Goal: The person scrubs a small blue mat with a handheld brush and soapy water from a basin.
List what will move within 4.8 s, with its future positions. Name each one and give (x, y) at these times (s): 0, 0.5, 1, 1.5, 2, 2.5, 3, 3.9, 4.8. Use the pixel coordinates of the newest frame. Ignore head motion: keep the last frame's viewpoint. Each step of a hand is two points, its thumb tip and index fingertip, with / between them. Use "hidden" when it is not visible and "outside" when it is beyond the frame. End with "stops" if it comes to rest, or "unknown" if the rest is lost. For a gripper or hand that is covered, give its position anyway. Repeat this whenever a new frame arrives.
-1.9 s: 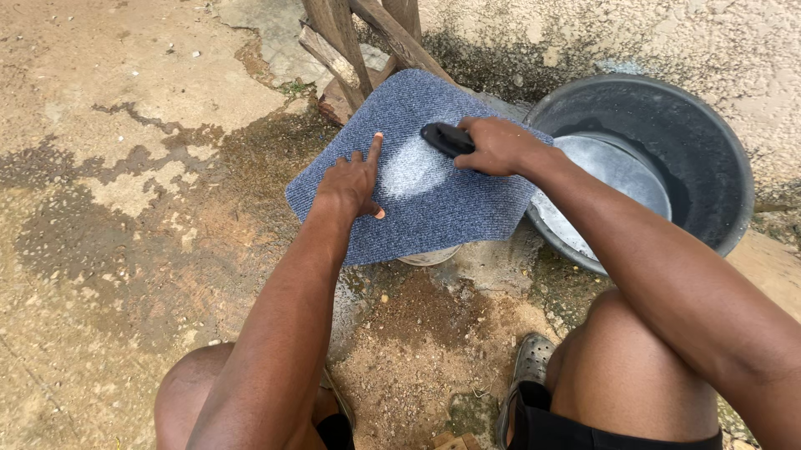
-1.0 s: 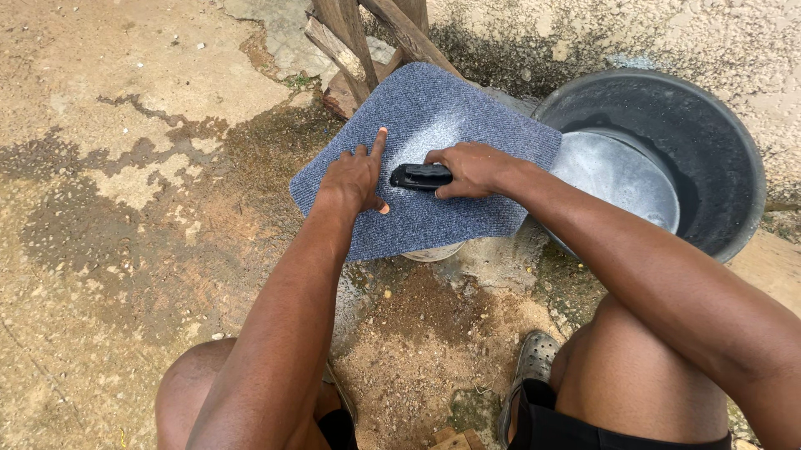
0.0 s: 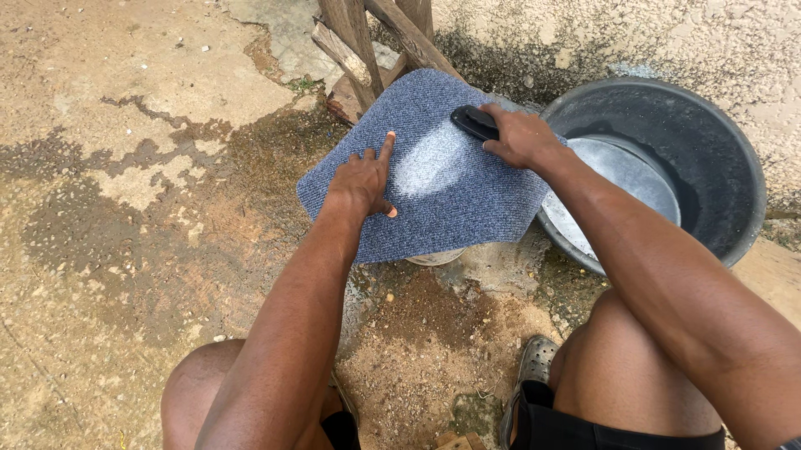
black scrub brush: (478, 124) (421, 169) (459, 149) (434, 173) (449, 153) (414, 177) (467, 134) (456, 139) (458, 152)
right hand: (487, 148)/(484, 109) (434, 191)/(422, 160) (470, 172)/(463, 137) (447, 194)/(440, 168) (459, 175)/(456, 145) (427, 199)/(431, 172) (473, 158)/(490, 129) (468, 163)/(482, 139) (470, 174)/(486, 154)

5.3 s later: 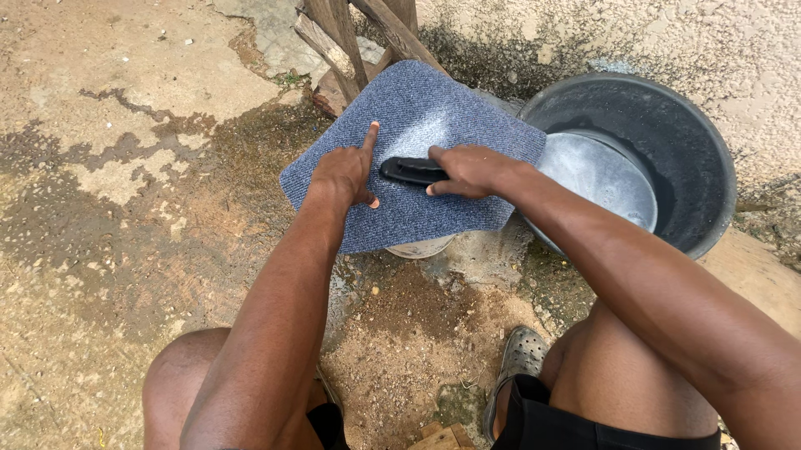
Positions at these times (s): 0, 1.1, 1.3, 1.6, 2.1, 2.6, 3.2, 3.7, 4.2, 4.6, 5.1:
black scrub brush: (416, 171) (432, 155) (478, 132) (442, 146) (457, 128) (424, 152) (466, 116) (408, 165) (451, 161) (415, 149) (459, 157)
right hand: (431, 193)/(441, 175) (445, 178)/(456, 161) (487, 156)/(508, 137) (453, 171)/(462, 149) (469, 150)/(465, 117) (440, 173)/(441, 151) (472, 139)/(478, 108) (420, 187)/(409, 148) (471, 182)/(449, 149) (428, 172)/(421, 136) (480, 176)/(459, 144)

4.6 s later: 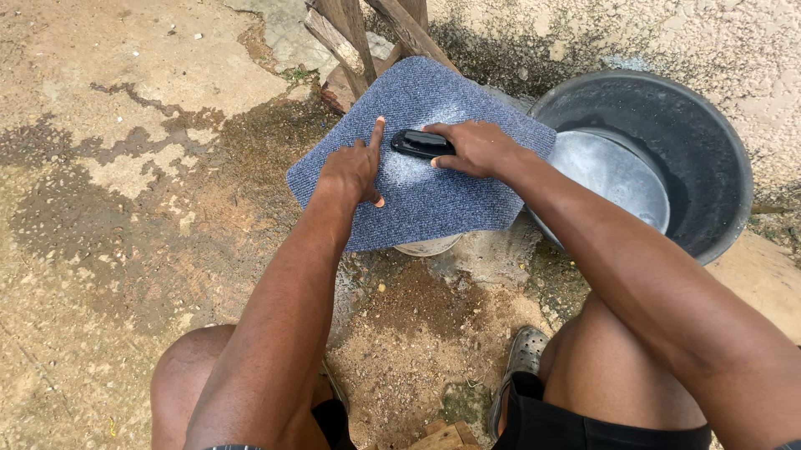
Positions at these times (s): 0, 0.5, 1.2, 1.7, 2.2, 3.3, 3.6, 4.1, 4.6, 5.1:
black scrub brush: (424, 145) (468, 154) (435, 145) (462, 139) (431, 157) (451, 147) (466, 149) (430, 155) (482, 136) (419, 157)
right hand: (437, 169)/(431, 132) (489, 174)/(469, 141) (451, 168)/(436, 132) (481, 160)/(469, 127) (454, 176)/(433, 143) (473, 164)/(473, 143) (497, 163)/(482, 137) (470, 141)/(417, 142) (514, 151)/(505, 134) (425, 176)/(429, 148)

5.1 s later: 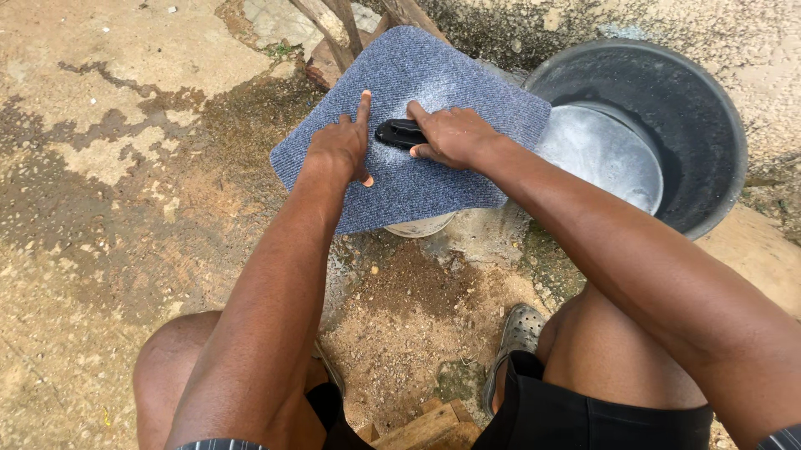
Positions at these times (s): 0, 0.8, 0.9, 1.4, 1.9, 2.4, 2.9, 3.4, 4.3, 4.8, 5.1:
black scrub brush: (407, 135) (403, 135) (399, 149) (456, 141) (556, 117) (577, 113) (552, 138) (542, 154) (585, 155) (576, 161) (579, 154)
left hand: (370, 187)/(363, 92) (373, 192)/(369, 88) (372, 193)/(369, 88) (377, 190)/(375, 89) (449, 143)/(492, 90) (511, 165)/(543, 108) (511, 146)/(550, 108) (517, 156)/(553, 122) (533, 164)/(569, 129) (538, 172)/(572, 136) (541, 166)/(583, 133)
right hand: (413, 155)/(417, 126) (420, 160)/(403, 117) (416, 169)/(389, 132) (476, 160)/(446, 124) (572, 145)/(585, 119) (578, 115)/(602, 114) (558, 140)/(572, 141) (543, 172)/(547, 168) (580, 172)/(596, 166) (569, 171)/(580, 172) (570, 192)/(585, 182)

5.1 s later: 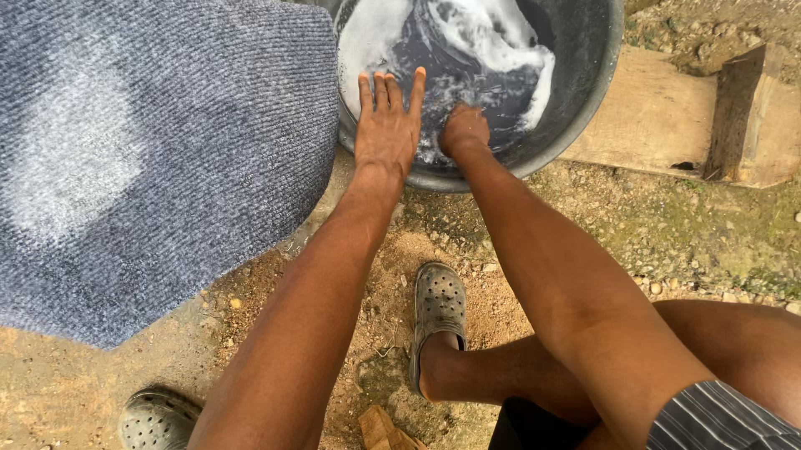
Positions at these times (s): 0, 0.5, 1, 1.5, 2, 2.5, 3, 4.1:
black scrub brush: (435, 86) (424, 75) (263, 84) (129, 186) (146, 155) (156, 162) (158, 237) (126, 251)
left hand: (383, 132)/(417, 68) (366, 150)/(398, 64) (187, 251)/(76, 129) (130, 339)/outside (121, 362)/(24, 233) (120, 349)/(21, 219) (95, 327)/outside (93, 327)/outside
right hand: (452, 129)/(466, 110) (422, 85)/(438, 90) (277, 94)/(318, 94) (173, 205)/(184, 173) (193, 174)/(194, 140) (213, 188)/(192, 147) (214, 230)/(205, 224) (165, 288)/(124, 223)

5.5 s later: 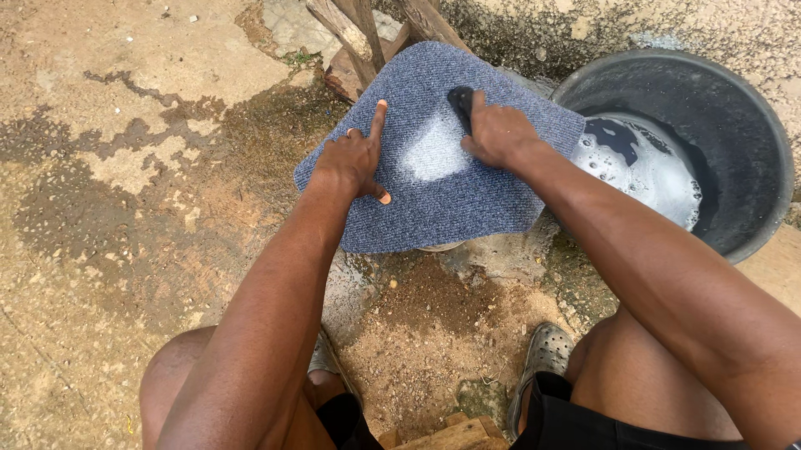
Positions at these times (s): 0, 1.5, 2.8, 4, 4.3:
black scrub brush: (466, 110) (405, 172) (429, 159) (459, 127) (474, 107)
right hand: (469, 142)/(484, 106) (420, 200)/(416, 168) (441, 182)/(435, 156) (476, 151)/(476, 127) (481, 138)/(493, 113)

